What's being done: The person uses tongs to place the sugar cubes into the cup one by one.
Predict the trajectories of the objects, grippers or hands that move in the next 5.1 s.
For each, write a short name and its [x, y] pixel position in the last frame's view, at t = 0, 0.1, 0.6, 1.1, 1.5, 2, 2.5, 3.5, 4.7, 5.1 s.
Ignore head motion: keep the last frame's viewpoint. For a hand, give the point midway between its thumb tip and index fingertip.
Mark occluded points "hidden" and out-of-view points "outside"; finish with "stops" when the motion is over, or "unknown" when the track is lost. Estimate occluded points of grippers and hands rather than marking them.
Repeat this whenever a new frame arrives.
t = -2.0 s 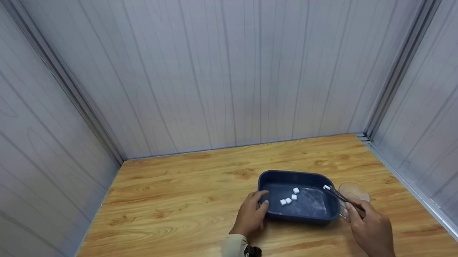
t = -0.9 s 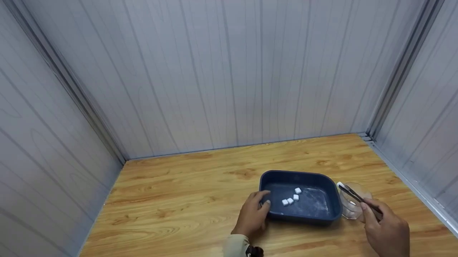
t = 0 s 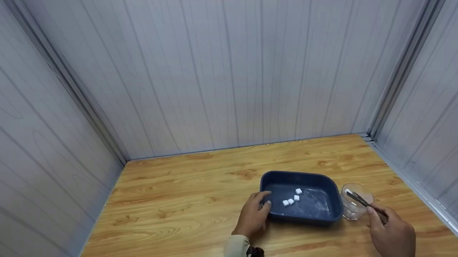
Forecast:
metal tongs: [365, 203] [365, 203] [365, 204] [364, 206] [367, 203] [366, 201] [358, 201] [339, 201] [317, 200] [316, 200]
right hand: [368, 205] [367, 205] [366, 205] [367, 207] [371, 205] [371, 204] [363, 203] [340, 202] [320, 199] [317, 198]

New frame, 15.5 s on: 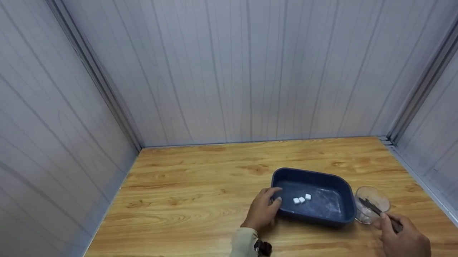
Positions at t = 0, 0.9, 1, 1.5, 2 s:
metal tongs: [378, 211] [380, 209] [380, 208] [378, 206] [367, 204]
right hand: [384, 214] [387, 212] [387, 211] [384, 208] [371, 205]

